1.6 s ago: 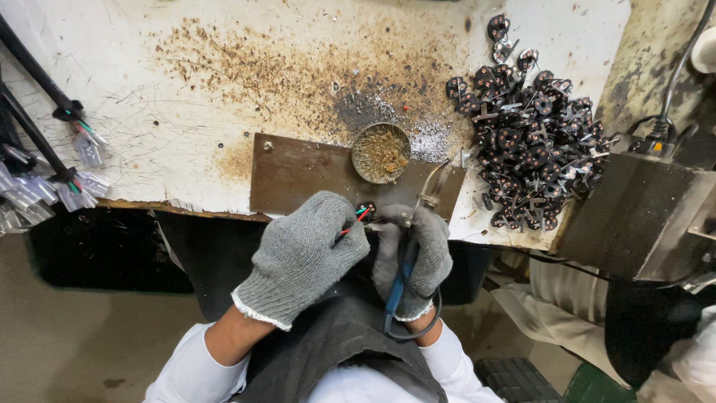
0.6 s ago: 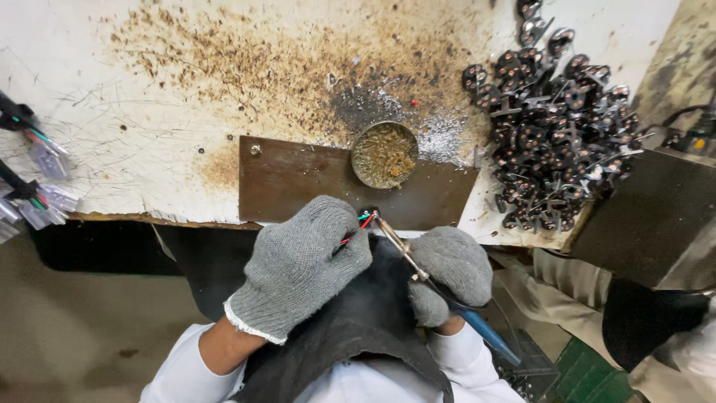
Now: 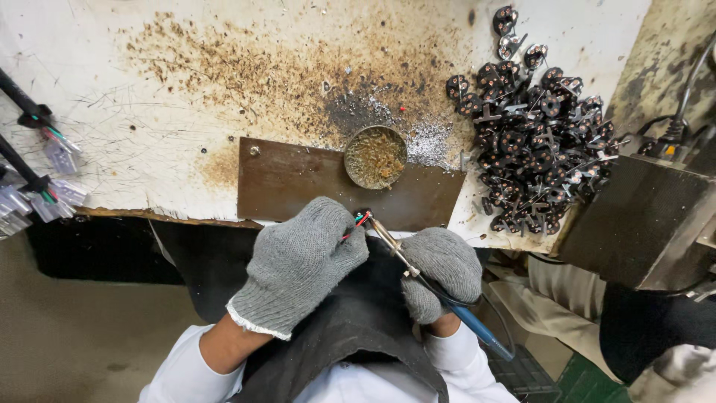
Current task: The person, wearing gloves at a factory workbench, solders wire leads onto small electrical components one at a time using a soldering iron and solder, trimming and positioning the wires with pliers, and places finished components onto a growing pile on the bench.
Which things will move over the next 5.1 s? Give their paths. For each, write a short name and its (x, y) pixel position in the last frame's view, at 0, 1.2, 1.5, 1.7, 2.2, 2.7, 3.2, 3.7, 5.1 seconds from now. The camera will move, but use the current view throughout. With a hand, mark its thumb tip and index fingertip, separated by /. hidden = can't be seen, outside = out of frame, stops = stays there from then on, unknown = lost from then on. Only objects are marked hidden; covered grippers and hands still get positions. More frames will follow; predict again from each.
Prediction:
blue-handled soldering iron: (434, 289) (430, 290) (433, 289) (449, 270) (498, 257) (509, 264) (401, 272) (422, 244) (395, 237)
black cable with colored leads and round connector: (352, 226) (356, 227) (355, 227) (352, 225) (356, 222) (355, 221) (290, 216) (328, 228) outside
round black connector: hidden hidden hidden hidden hidden (488, 212) (447, 210) (406, 208) hidden
left hand: (362, 240)/(345, 230) (364, 236)/(346, 235) (363, 235)/(343, 232) (364, 237)/(345, 230) (374, 232)/(351, 226) (361, 234)/(342, 231) (303, 223)/(282, 223) (337, 238)/(321, 237) outside
right hand: (402, 278)/(407, 254) (402, 290)/(411, 255) (403, 278)/(404, 255) (409, 251)/(407, 243) (467, 240)/(496, 220) (486, 224)/(518, 222) (365, 248)/(367, 238) (393, 217)/(415, 202) (375, 220)/(389, 204)

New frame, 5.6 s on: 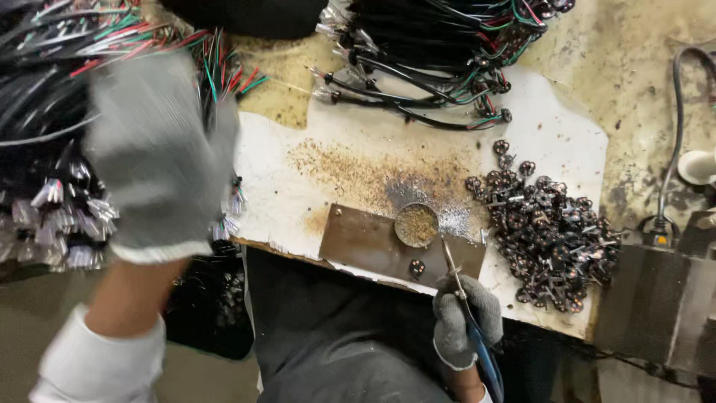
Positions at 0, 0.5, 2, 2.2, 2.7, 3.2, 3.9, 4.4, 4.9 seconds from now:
blue-handled soldering iron: (468, 313) (474, 310) (470, 332) (476, 327) (466, 328) (459, 333) (486, 319) (443, 314) (490, 359)
round black connector: (416, 268) (416, 268) (416, 268) (416, 268) (416, 268) (416, 268) (416, 268) (418, 268) (404, 254)
black cable with colored leads: hidden (210, 136) (411, 311) (413, 318) (409, 331) (391, 337) (411, 312) (396, 276) (384, 295)
left hand: (255, 139)/(208, 101) (199, 195)/(212, 186) (402, 305)/(405, 309) (405, 310)/(407, 316) (405, 321)/(402, 326) (380, 314)/(397, 323) (410, 307)/(407, 300) (399, 267)/(393, 262) (397, 294)/(391, 285)
right hand: (446, 287)/(456, 272) (465, 283)/(485, 258) (432, 328)/(452, 315) (428, 326)/(441, 312) (431, 327)/(458, 308) (421, 331)/(454, 311) (439, 312)/(484, 285) (424, 293)/(425, 281) (457, 333)/(456, 328)

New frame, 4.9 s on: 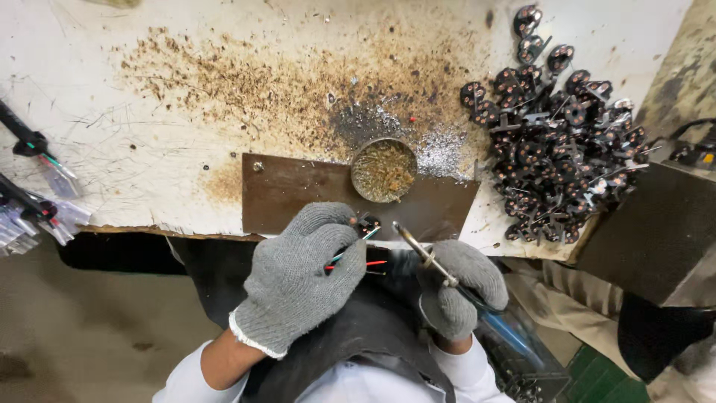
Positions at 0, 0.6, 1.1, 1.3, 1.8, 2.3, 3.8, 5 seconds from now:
blue-handled soldering iron: (470, 296) (483, 273) (464, 285) (468, 296) (448, 300) (427, 306) (415, 277) (454, 267)
round black connector: (368, 225) (366, 224) (368, 224) (368, 222) (368, 224) (367, 223) (372, 232) (383, 266)
black cable with colored leads: (345, 253) (348, 252) (350, 250) (350, 252) (353, 252) (352, 250) (353, 240) (376, 268)
left hand: (361, 249)/(352, 239) (362, 249)/(352, 238) (362, 246)/(351, 236) (364, 244)/(351, 237) (367, 246)/(353, 238) (365, 247)/(351, 240) (366, 242)/(350, 226) (377, 289)/(369, 271)
right hand: (433, 272)/(431, 259) (435, 267)/(428, 258) (432, 273)/(426, 256) (436, 283)/(430, 264) (414, 289)/(416, 265) (415, 292)/(421, 267) (388, 259)/(386, 251) (398, 274)/(438, 231)

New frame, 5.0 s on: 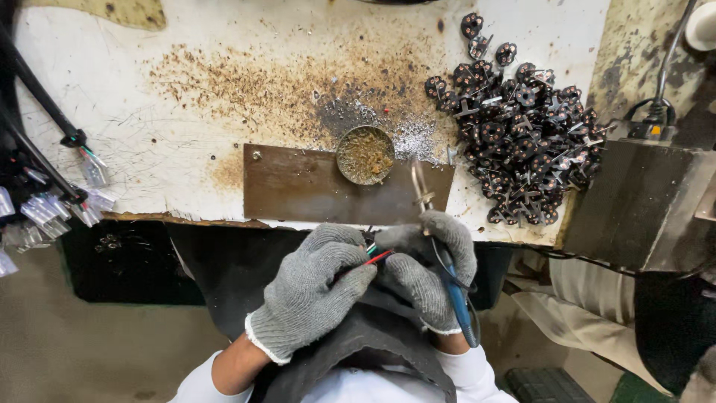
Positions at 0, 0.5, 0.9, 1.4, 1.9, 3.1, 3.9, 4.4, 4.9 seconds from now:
blue-handled soldering iron: (443, 255) (448, 238) (445, 260) (392, 249) (400, 249) (436, 293) (425, 296) (453, 286) (426, 295)
round black connector: (368, 238) (362, 233) (357, 229) (367, 220) (360, 210) (365, 218) (364, 216) (366, 218) (367, 222)
black cable with colored leads: (369, 257) (344, 198) (338, 231) (335, 213) (346, 223) (356, 228) (357, 227) (360, 225) (363, 226)
left hand: (369, 273)/(361, 257) (355, 201)/(343, 201) (354, 224)/(343, 223) (350, 211)/(342, 206) (353, 227)/(348, 215) (368, 244)/(347, 234) (366, 240)/(349, 231) (364, 238)/(350, 234) (366, 241)/(352, 237)
right hand: (392, 267)/(425, 221) (410, 231)/(450, 216) (395, 241)/(413, 230) (365, 235)/(383, 227) (367, 223)/(379, 215) (404, 275)/(410, 260) (393, 289)/(401, 262) (414, 268)/(416, 257) (396, 294)/(404, 265)

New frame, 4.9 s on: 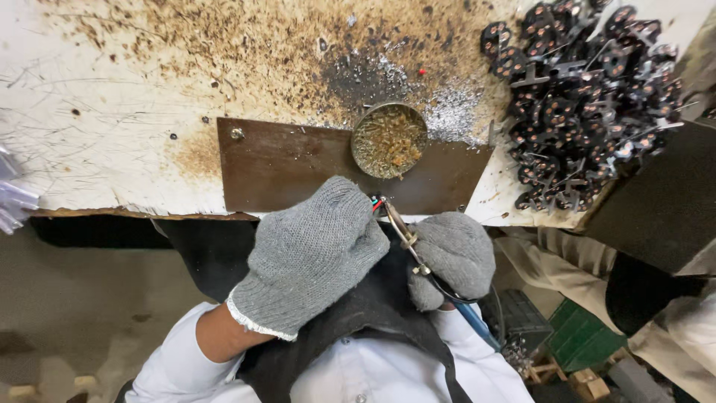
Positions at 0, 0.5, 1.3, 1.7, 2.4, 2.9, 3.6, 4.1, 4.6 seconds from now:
blue-handled soldering iron: (439, 284) (456, 272) (496, 242) (531, 165) (437, 219) (425, 248) (399, 215) (486, 265) (462, 278)
round black connector: (378, 204) (378, 198) (382, 194) (385, 191) (332, 197) (327, 183) hidden hidden hidden
black cable with colored leads: (373, 208) (372, 199) (381, 186) (382, 184) (315, 201) (290, 187) outside hidden hidden
round black connector: hidden hidden hidden (508, 92) (424, 182) hidden hidden (399, 178) (399, 178)
black cable with colored leads: hidden hidden hidden hidden hidden hidden hidden outside (369, 261)
left hand: (376, 226)/(360, 223) (377, 221)/(361, 213) (381, 210)/(363, 209) (378, 208)/(367, 203) (329, 212)/(312, 216) (305, 215)/(271, 187) unknown
right hand: (406, 283)/(415, 247) (417, 266)/(423, 236) (486, 212)/(530, 186) (506, 114)/(547, 77) (426, 185)/(437, 176) (407, 210)/(414, 194) (385, 184)/(401, 173) (441, 199)/(466, 182) (416, 246)/(431, 236)

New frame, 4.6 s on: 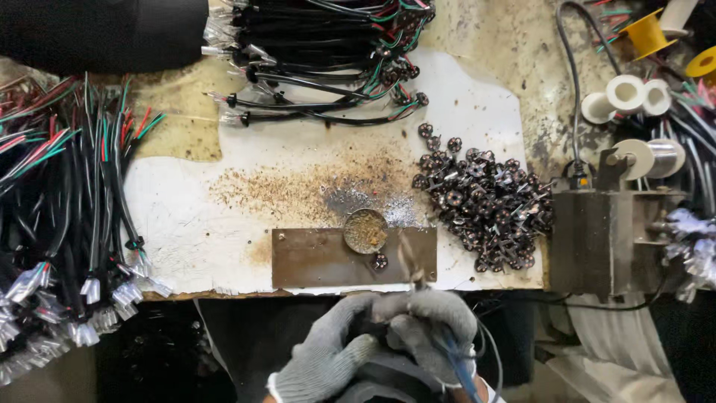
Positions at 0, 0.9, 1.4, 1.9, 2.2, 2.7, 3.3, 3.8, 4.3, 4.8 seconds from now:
blue-handled soldering iron: (436, 325) (437, 315) (434, 313) (440, 308) (439, 308) (437, 290) (429, 304) (446, 337) (453, 334) (443, 347)
round black connector: (379, 261) (379, 261) (379, 261) (379, 261) (379, 261) (379, 261) (367, 276) stops
black cable with colored leads: (369, 325) (378, 322) (379, 344) (386, 340) (387, 331) (353, 263) (353, 294) (363, 292) stops
left hand: (363, 325)/(368, 296) (367, 322)/(371, 328) (379, 351)/(383, 343) (386, 335)/(385, 329) (383, 335)/(381, 328) (368, 259)/(356, 265) (364, 295)/(356, 286) (370, 302)/(360, 290) stops
right hand: (399, 306)/(405, 294) (393, 318)/(415, 286) (391, 324)/(416, 292) (393, 333)/(416, 299) (396, 324)/(416, 283) (403, 277)/(425, 259) (403, 299)/(414, 274) (416, 337)/(417, 317) (422, 328)/(422, 310) (415, 332)/(417, 315)

